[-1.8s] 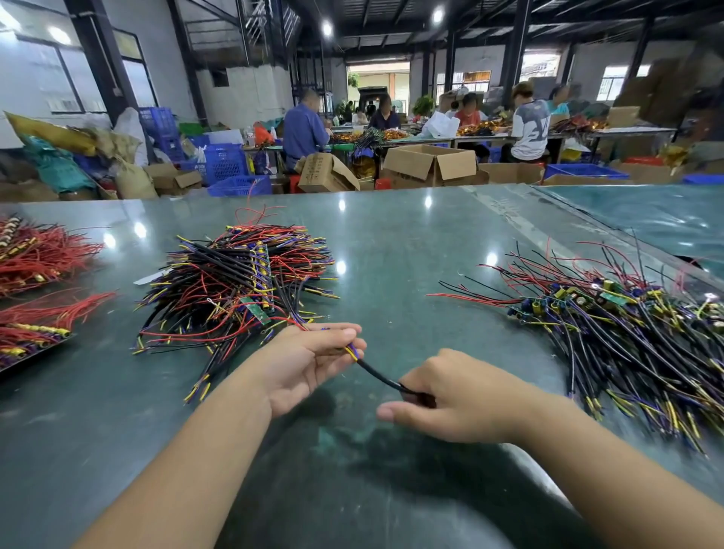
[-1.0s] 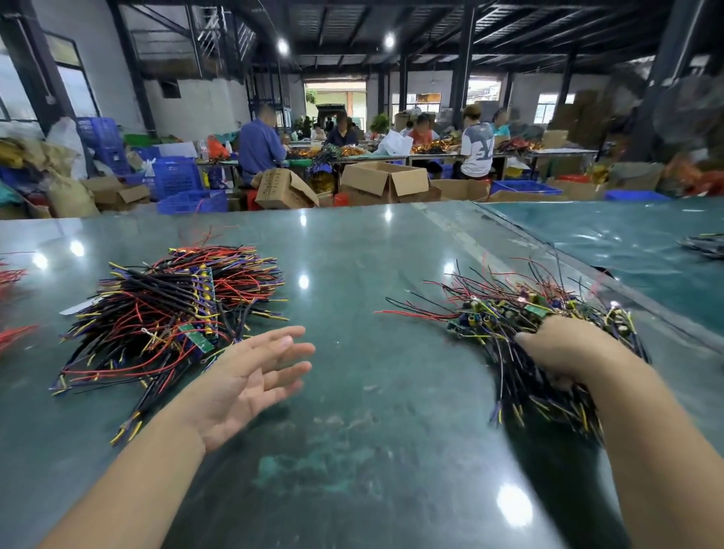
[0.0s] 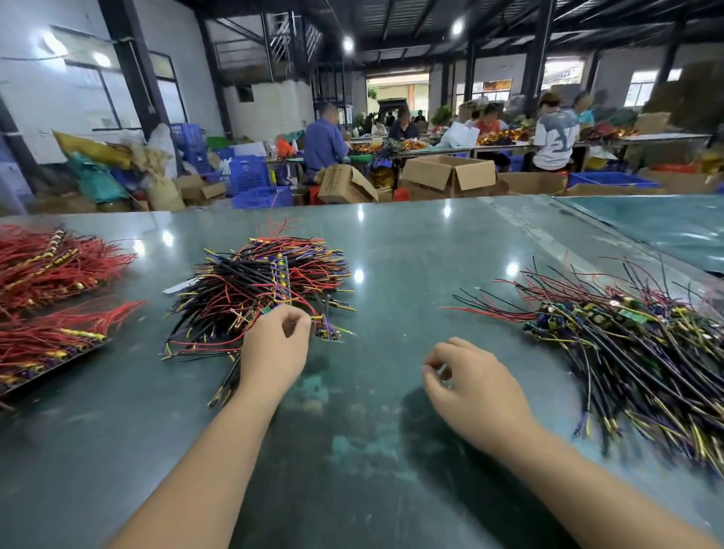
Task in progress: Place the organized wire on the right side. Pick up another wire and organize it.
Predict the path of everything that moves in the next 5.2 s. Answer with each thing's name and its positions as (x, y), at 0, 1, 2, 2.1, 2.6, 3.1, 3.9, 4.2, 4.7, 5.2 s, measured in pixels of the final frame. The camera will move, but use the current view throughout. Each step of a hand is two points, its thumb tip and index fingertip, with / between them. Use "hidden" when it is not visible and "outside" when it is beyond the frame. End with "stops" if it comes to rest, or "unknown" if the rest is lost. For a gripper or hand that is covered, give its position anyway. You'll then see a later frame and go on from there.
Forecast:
small circuit board with black cable and red wire: (326, 331) (409, 346) (396, 349) (396, 353) (410, 363) (399, 341) (412, 355) (416, 359) (411, 367) (414, 365)
small circuit board with black cable and red wire: (321, 325) (402, 342) (389, 344) (389, 346) (399, 361) (395, 333) (392, 358) (397, 361) (393, 369) (398, 364)
left hand: (304, 318)/(311, 326) (401, 342)/(409, 333) (377, 346)/(386, 340) (374, 348)/(388, 342) (383, 351)/(402, 351) (363, 335)/(378, 325) (403, 350)/(404, 347) (408, 351)/(408, 350) (398, 352)/(408, 356) (402, 358)/(414, 352)
right hand: (426, 364)/(426, 373) (407, 351)/(417, 328) (403, 356)/(424, 368) (403, 360)/(416, 370) (399, 367)/(391, 356) (424, 339)/(434, 331) (406, 364)/(399, 359) (414, 353)/(408, 354) (412, 358)/(402, 365) (416, 354)/(404, 356)

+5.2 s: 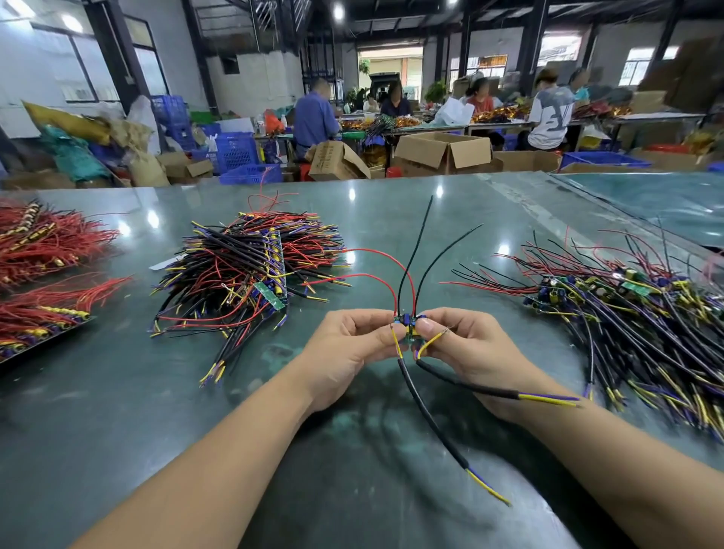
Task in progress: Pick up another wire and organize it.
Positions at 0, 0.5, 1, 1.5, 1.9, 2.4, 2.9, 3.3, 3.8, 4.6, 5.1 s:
small circuit board with black cable and red wire: (416, 337) (418, 334) (414, 334) (419, 334) (421, 327) (432, 326) (419, 345) (411, 353) (413, 369) (413, 378) (412, 371)
small circuit board with black cable and red wire: (402, 335) (401, 328) (396, 331) (403, 330) (410, 321) (260, 281) (277, 302) stops
left hand: (404, 330)/(416, 324) (401, 331)/(412, 324) (421, 331)/(410, 327) (406, 327)/(410, 324) (402, 320)/(410, 318) (259, 286)/(254, 276) (393, 300)/(402, 323) (387, 299)/(394, 319) (337, 279)/(351, 283) (336, 285)/(335, 308) (314, 271)/(327, 286)
right hand: (419, 326)/(405, 329) (421, 326)/(405, 332) (408, 328)/(404, 332) (419, 325)/(406, 331) (422, 316)/(403, 324) (431, 311)/(418, 318) (412, 330)/(410, 333) (401, 343)/(405, 342) (400, 356)/(406, 352) (398, 371)/(405, 366) (401, 366)/(408, 360)

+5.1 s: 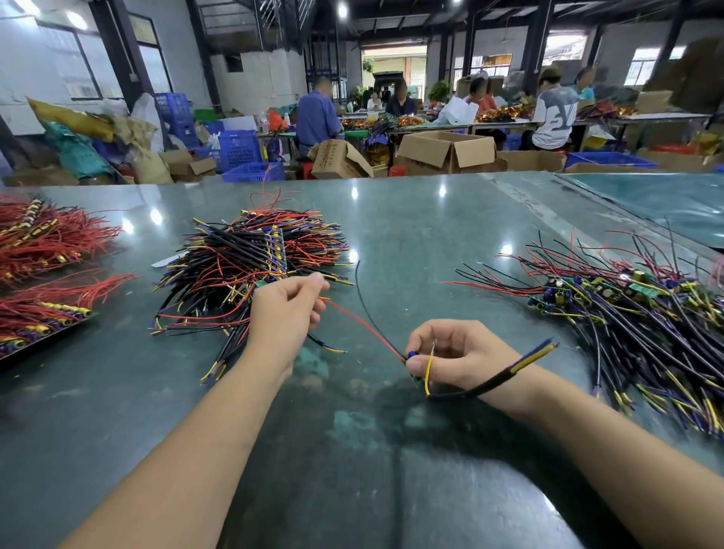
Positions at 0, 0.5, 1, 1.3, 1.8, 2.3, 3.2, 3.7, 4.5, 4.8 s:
small circuit board with black cable and red wire: (415, 371) (404, 334) (373, 321) (392, 324) (382, 318) (385, 327) (382, 311) (382, 311) (385, 310) (381, 306)
left hand: (316, 270)/(329, 285) (394, 311)/(411, 316) (360, 296)/(375, 310) (392, 308)/(384, 313) (375, 295)/(390, 310) (404, 317)/(400, 321) (397, 316)/(392, 303) (400, 323)/(390, 302) (405, 317)/(395, 304) (396, 310)/(391, 302)
right hand: (404, 366)/(411, 361) (419, 335)/(418, 330) (386, 340)/(395, 318) (425, 310)/(423, 321) (412, 333)/(417, 330) (422, 337)/(414, 340) (432, 322)/(433, 306) (426, 321)/(434, 315) (432, 319)/(439, 309) (434, 321)/(441, 313)

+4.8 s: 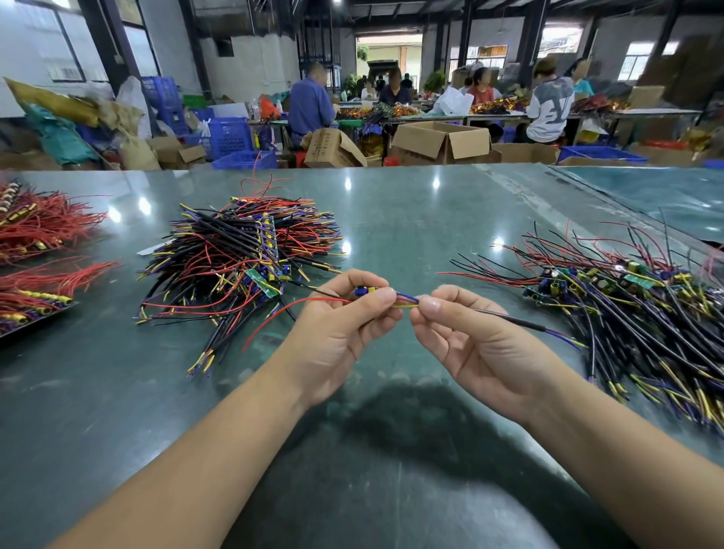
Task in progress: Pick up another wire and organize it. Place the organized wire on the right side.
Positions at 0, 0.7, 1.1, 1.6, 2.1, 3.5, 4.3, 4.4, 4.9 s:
small circuit board with black cable and red wire: (376, 293) (325, 275) (326, 279) (332, 277) (467, 174) hidden hidden hidden hidden
small circuit board with black cable and red wire: (274, 292) (274, 292) (274, 292) (274, 292) (274, 292) (273, 289) (386, 273) (409, 272) (462, 305)
left hand: (391, 298)/(387, 290) (338, 272)/(328, 267) (339, 277)/(331, 269) (342, 277)/(337, 265) (358, 278)/(368, 271) (307, 304)/(316, 300) (355, 315)/(350, 328) (376, 324)/(368, 334) (422, 352)/(405, 354)
right hand: (431, 310)/(438, 301) (465, 275)/(464, 277) (452, 282)/(454, 285) (443, 322)/(425, 313) (529, 259)/(510, 226) (439, 324)/(433, 273) (427, 320)/(424, 283) (422, 309)/(434, 262) (462, 274)/(455, 291)

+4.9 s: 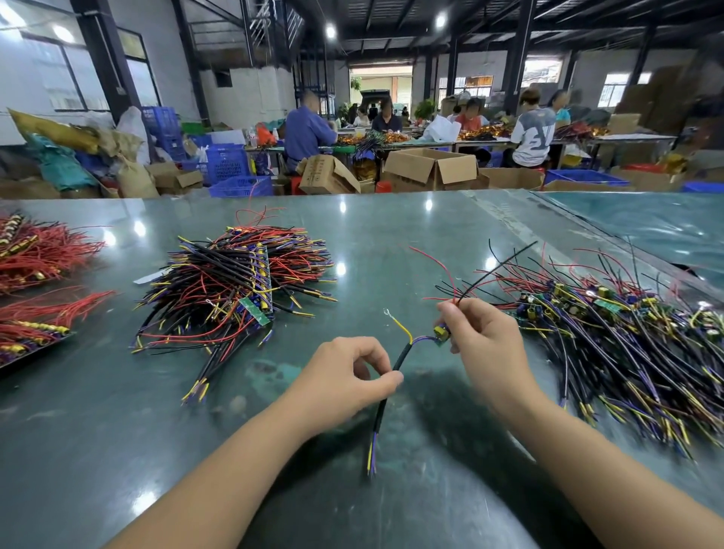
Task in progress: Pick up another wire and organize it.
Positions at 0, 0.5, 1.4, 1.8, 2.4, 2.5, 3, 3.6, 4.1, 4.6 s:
small circuit board with black cable and red wire: (441, 333) (419, 371) (407, 402) (405, 406) (397, 410) (397, 400) (412, 392) (418, 396) (410, 396) (399, 354)
left hand: (405, 377)/(389, 380) (393, 328)/(396, 349) (382, 335)/(396, 348) (335, 308)/(345, 316) (332, 310)/(338, 321) (329, 309)/(337, 320) (330, 311)/(337, 327) (332, 305)/(334, 325) (329, 313)/(325, 336) (359, 308)/(363, 320)
right hand: (442, 303)/(436, 319) (407, 335)/(399, 355) (380, 375)/(372, 399) (377, 374)/(366, 403) (376, 406)/(369, 419) (382, 412)/(365, 407) (413, 412)/(405, 394) (418, 413)/(410, 391) (413, 414)/(405, 395) (395, 371)/(381, 354)

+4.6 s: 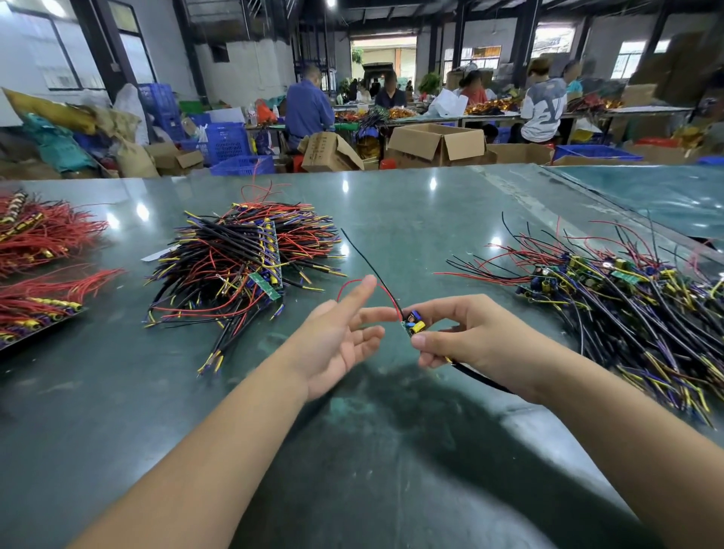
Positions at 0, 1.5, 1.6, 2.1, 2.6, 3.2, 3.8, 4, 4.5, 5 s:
small circuit board with black cable and red wire: (415, 324) (377, 294) (381, 295) (382, 292) (381, 299) (366, 312) (387, 306) (388, 315) (380, 313) (379, 323)
left hand: (373, 278)/(376, 293) (365, 284)/(378, 275) (367, 286)/(380, 280) (367, 279)/(380, 273) (391, 300)/(381, 290) (384, 290)/(371, 297) (388, 307)/(394, 295) (395, 316)/(397, 309) (384, 303)/(390, 300) (389, 312)/(389, 310)
right hand: (410, 342)/(395, 325) (409, 326)/(398, 328) (408, 321)/(405, 330) (412, 303)/(410, 331) (411, 304)/(415, 332) (382, 332)/(394, 359) (408, 317)/(416, 340) (409, 322)/(421, 345) (403, 313)/(403, 334) (410, 305)/(413, 315)

